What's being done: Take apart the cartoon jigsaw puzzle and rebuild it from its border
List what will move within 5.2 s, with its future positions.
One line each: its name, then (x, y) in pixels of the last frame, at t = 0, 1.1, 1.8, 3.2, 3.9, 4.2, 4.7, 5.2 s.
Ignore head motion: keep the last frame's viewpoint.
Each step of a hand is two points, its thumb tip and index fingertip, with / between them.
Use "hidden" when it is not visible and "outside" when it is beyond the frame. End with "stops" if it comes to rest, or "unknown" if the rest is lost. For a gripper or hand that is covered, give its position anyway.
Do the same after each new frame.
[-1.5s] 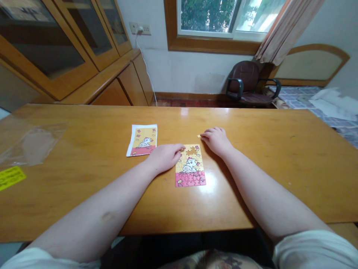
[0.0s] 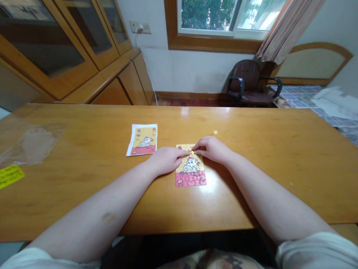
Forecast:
yellow puzzle piece: (192, 152) (214, 139) (207, 142) (193, 150) (194, 150) hidden hidden hidden
yellow puzzle piece: (215, 132) (215, 132) (215, 132) (215, 132) (215, 132) (215, 133) (214, 134) (194, 148)
right hand: (195, 152)/(193, 151) (221, 137)/(217, 137) (209, 145)/(209, 144) (194, 155)/(191, 154) (196, 151)/(194, 152) (205, 140)/(202, 140) (213, 134)/(214, 134) (198, 148)/(197, 147)

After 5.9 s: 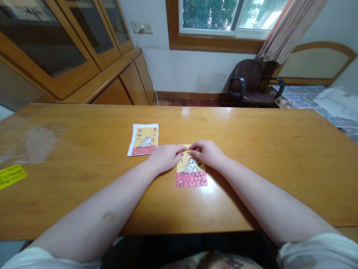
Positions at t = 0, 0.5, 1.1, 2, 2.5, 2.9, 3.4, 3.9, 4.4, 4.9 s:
left hand: (181, 153)/(186, 150) (181, 155)/(188, 154) (182, 158)/(186, 157) (195, 174)/(187, 147) (192, 167)/(186, 142) (174, 152)/(174, 139) (174, 171)/(165, 151) (174, 170)/(169, 153) (174, 171)/(168, 154) (178, 166)/(172, 153)
right hand: (191, 153)/(189, 152) (197, 151)/(193, 152) (193, 155)/(192, 157) (191, 178)/(194, 151) (190, 168)/(194, 144) (212, 153)/(209, 140) (204, 172)/(214, 146) (205, 170)/(213, 149) unknown

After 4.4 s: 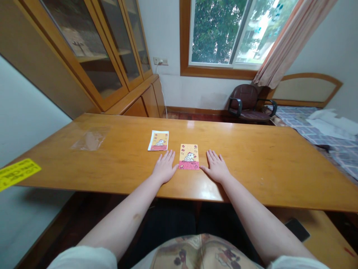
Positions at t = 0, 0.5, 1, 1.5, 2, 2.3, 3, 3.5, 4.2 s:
cartoon jigsaw puzzle: (189, 157) (189, 157) (194, 146) (194, 144) (195, 147) (194, 148) (194, 147) (193, 144) (195, 144)
left hand: (178, 164)/(175, 152) (181, 160)/(178, 152) (191, 143)/(187, 137) (191, 143)/(190, 135) (191, 143)/(190, 135) (190, 141)/(194, 138) (197, 148)/(198, 138) (192, 138)/(195, 137) (196, 144)/(194, 136)

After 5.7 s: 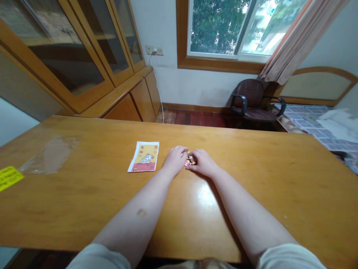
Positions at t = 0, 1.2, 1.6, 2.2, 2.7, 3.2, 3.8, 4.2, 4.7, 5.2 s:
cartoon jigsaw puzzle: (190, 160) (190, 161) (190, 161) (188, 163) (189, 163) (190, 162) (190, 163) (191, 169) (190, 173) (190, 168)
left hand: (185, 153)/(189, 151) (185, 155)/(190, 149) (186, 163)/(191, 158) (186, 152)/(187, 152) (189, 153)/(189, 153) (184, 154)/(187, 153) (185, 150)/(186, 142) (190, 157)/(191, 148) (193, 159)/(193, 153) (186, 152)/(190, 148)
right hand: (187, 168)/(188, 157) (194, 154)/(193, 147) (193, 158)/(192, 156) (191, 158)/(191, 157) (193, 154)/(194, 157) (197, 150)/(199, 152) (196, 151)/(193, 145) (191, 156)/(189, 147) (188, 155)/(188, 148) (193, 153)/(192, 147)

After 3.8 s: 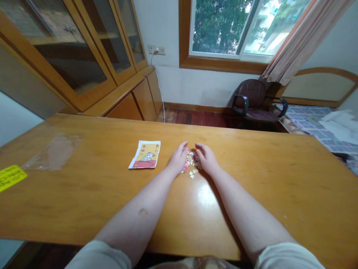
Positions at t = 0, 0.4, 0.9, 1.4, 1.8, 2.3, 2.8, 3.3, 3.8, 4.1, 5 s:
cartoon jigsaw puzzle: (191, 162) (192, 168) (190, 172) (190, 167) stops
left hand: (186, 149)/(187, 142) (190, 156)/(192, 148) (194, 158)/(194, 152) (187, 151)/(191, 147) (176, 148)/(177, 138) (179, 156)/(175, 145) (179, 156)/(174, 145) (178, 156)/(174, 146) (182, 151)/(184, 148) (183, 146)/(187, 146) (190, 150)/(192, 148)
right hand: (197, 151)/(194, 144) (192, 155)/(189, 146) (189, 154)/(188, 147) (193, 152)/(193, 146) (209, 150)/(212, 137) (203, 161)/(207, 148) (203, 161)/(207, 149) (203, 161)/(207, 149) (204, 153)/(203, 149) (193, 150)/(191, 150) (192, 151)/(192, 150)

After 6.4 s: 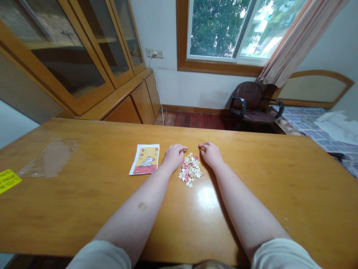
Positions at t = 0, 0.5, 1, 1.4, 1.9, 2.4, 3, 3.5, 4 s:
pink puzzle piece with pale back: hidden (190, 154) (191, 153) (192, 152) (199, 149) (198, 149) hidden hidden hidden
left hand: (182, 151)/(188, 150) (187, 154)/(191, 154) (187, 154)/(191, 154) (187, 153)/(190, 151) (186, 153)/(190, 151) (186, 152)/(189, 151) (183, 153)/(189, 152) (189, 157)/(194, 156) (190, 158)/(192, 157)
right hand: (200, 148)/(198, 147) (191, 154)/(190, 154) (194, 151)/(193, 151) (193, 153)/(194, 153) (200, 149)/(197, 149) (203, 149)/(198, 150) (198, 157)/(194, 156) (199, 152)/(201, 152) (196, 155)/(195, 156)

